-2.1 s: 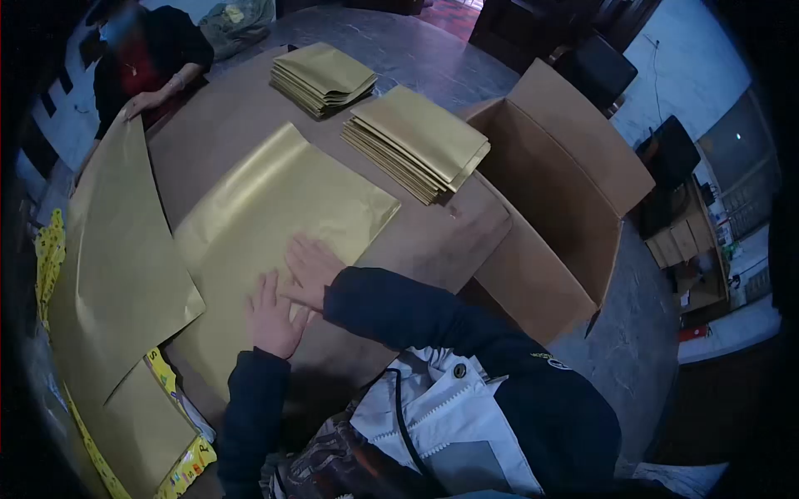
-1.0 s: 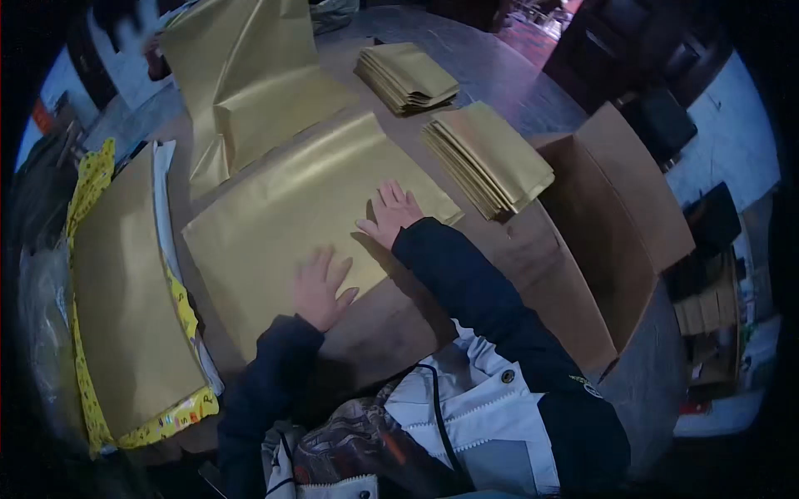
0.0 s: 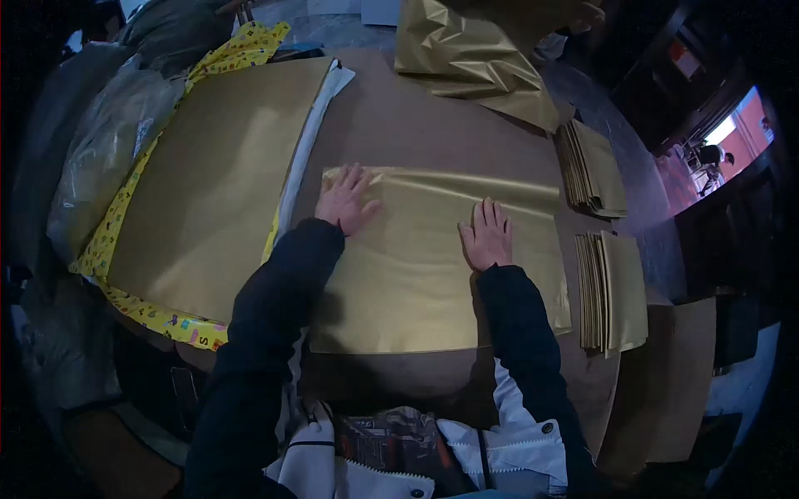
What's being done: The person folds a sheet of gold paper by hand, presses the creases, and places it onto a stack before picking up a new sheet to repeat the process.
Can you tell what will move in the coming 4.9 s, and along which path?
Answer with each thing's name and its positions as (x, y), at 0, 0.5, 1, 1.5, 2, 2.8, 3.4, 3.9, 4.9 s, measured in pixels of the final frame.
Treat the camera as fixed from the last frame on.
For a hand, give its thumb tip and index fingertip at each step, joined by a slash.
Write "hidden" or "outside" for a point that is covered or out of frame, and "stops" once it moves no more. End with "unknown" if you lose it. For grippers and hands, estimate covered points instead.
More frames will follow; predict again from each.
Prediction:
gold paper sheet: (431, 258) (439, 260) (440, 259) (434, 258) (449, 255) (428, 257) (451, 251) (427, 262) (438, 318)
left hand: (380, 206)/(370, 174) (385, 215)/(384, 190) (458, 222)/(455, 189) (386, 196)/(373, 164) (368, 190)/(365, 165) (360, 168)/(346, 158) (333, 162)/(328, 159) (324, 196)/(328, 198) (364, 375)/(375, 327)
right hand: (464, 226)/(481, 204) (394, 206)/(406, 178) (491, 190)/(503, 174) (484, 191)/(498, 173) (401, 191)/(405, 169) (511, 188)/(528, 175) (371, 192)/(382, 166) (501, 202)/(519, 186) (472, 376)/(465, 362)

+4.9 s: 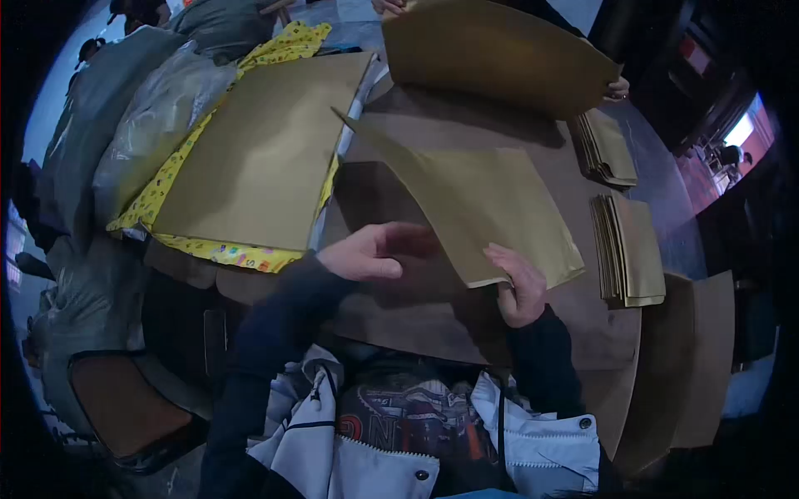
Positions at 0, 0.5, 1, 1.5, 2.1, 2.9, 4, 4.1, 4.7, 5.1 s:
gold paper sheet: (468, 212) (485, 270) (494, 256) (500, 249) (494, 251) (488, 249) (491, 250) stops
left hand: (406, 261)/(416, 226) (375, 270)/(384, 258) (396, 233)/(395, 232) (397, 255)/(400, 219) (409, 234)/(409, 217) (431, 181)/(428, 172) (433, 176)/(437, 166) stops
right hand: (500, 275)/(493, 256) (552, 337)/(545, 328) (561, 311)/(558, 309) (558, 306)/(565, 298) (554, 306)/(565, 295) (555, 306)/(563, 296) (554, 307)/(558, 300) stops

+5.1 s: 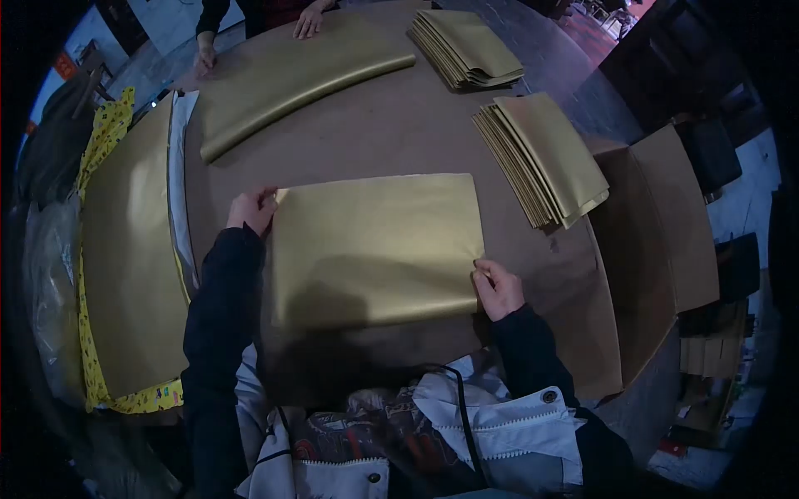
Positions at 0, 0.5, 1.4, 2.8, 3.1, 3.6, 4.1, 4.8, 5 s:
gold paper sheet: (378, 249) (377, 250) (370, 252) (357, 259) (371, 252) (386, 257) (386, 257) (372, 252) (359, 253)
left hand: (271, 202)/(272, 187) (293, 207)/(290, 195) (334, 242)/(308, 203) (386, 325)/(378, 280) (344, 243)/(323, 203) (324, 221)/(313, 193) (323, 221)/(312, 192) (324, 223)/(313, 196) (398, 268)/(379, 232)
right hand: (477, 274)/(478, 264) (473, 274)/(478, 262) (386, 223)/(381, 198) (388, 220)/(383, 194) (385, 227)/(381, 197) (371, 355)/(347, 321) (480, 348)/(486, 308) (385, 271)/(385, 232) (392, 273)/(391, 233)

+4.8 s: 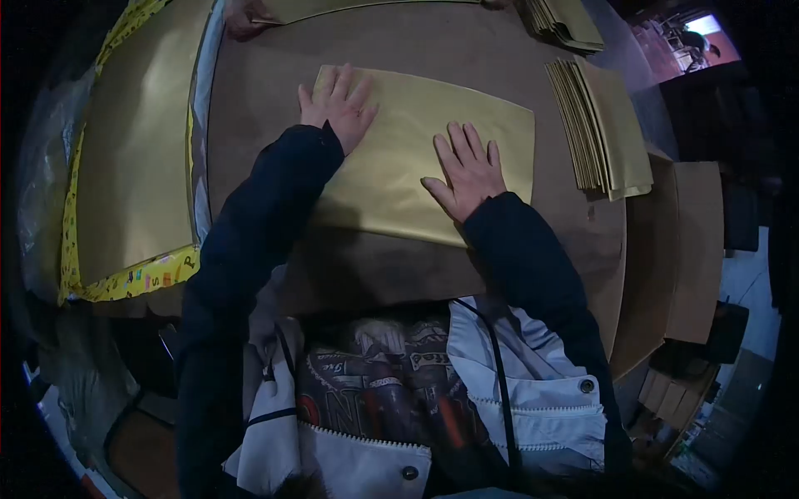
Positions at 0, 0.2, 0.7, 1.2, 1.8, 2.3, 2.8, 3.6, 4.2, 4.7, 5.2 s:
gold paper sheet: (418, 153) (404, 150) (396, 155) (406, 157) (420, 160) (419, 161) (411, 159) (387, 228) (401, 239) (395, 179) (405, 243)
left hand: (372, 110)/(367, 80) (444, 177)/(434, 134) (402, 222)/(386, 163) unknown
right hand: (428, 176)/(440, 135) (434, 181)/(443, 140) (434, 180)/(443, 139) (353, 257)/(348, 201) (441, 290)/(455, 239) (502, 279)/(527, 242) (387, 241)/(379, 217) (466, 244)/(459, 219) (484, 261)/(477, 241) (480, 214)/(491, 187) (491, 270)/(490, 262)

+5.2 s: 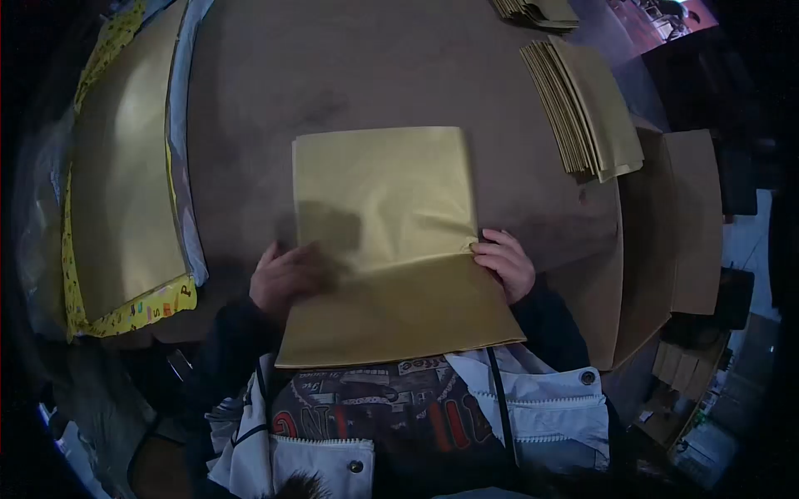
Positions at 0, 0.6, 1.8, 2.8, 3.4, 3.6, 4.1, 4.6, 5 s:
gold paper sheet: (391, 249) (384, 203) (386, 193) (379, 197) (369, 197) (367, 199) (371, 199) stops
left hand: (305, 286)/(308, 286) (316, 268)/(317, 240) (315, 152)/(307, 144) (310, 150)/(309, 144) (299, 154)/(297, 146) (300, 153)/(298, 148) (371, 231)/(377, 183) (394, 227)/(396, 170) (353, 205)/(349, 158)
right hand: (481, 267)/(479, 259) (483, 246)/(487, 241) (474, 234)/(474, 220) (439, 192)/(438, 152) (409, 174)/(412, 135) (409, 175)/(413, 134) (412, 172)/(413, 133) (414, 170)/(414, 131) (416, 167)/(419, 128)

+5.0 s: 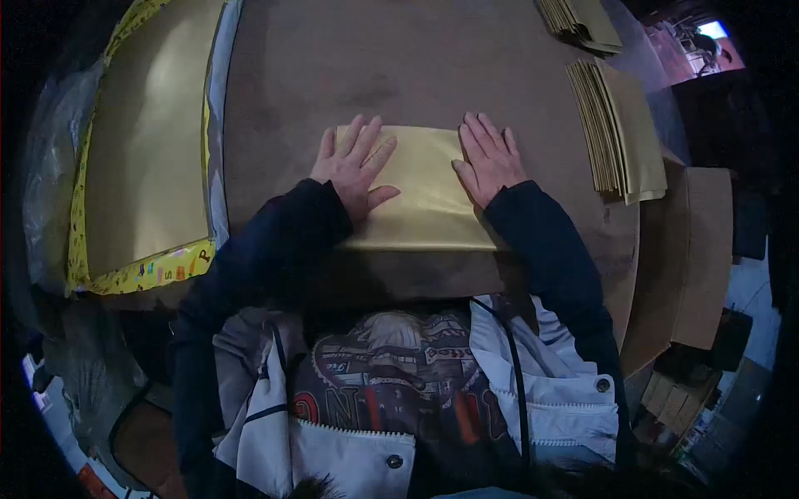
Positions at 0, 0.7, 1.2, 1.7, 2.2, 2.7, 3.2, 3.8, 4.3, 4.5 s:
gold paper sheet: (415, 187) (426, 183) (429, 188) (424, 190) (428, 190) (426, 189) (432, 182) (607, 120) (634, 115) (635, 119)
left hand: (393, 191)/(396, 144) (382, 248)/(391, 194) (382, 251)/(389, 194) (469, 296)/(488, 247) (376, 300)/(382, 244) (361, 278)/(379, 244) (359, 246)/(362, 235) (293, 124)/(282, 135) (269, 172)/(265, 177) (235, 180)/(234, 186)
right hand: (459, 163)/(466, 125) (403, 248)/(403, 192) (458, 284)/(475, 232) (477, 284)/(497, 234) (441, 295)/(452, 243) (476, 299)/(494, 249) (499, 256)/(503, 236) (712, 187)/(715, 185) (645, 172)/(648, 169) (631, 176)/(635, 178)

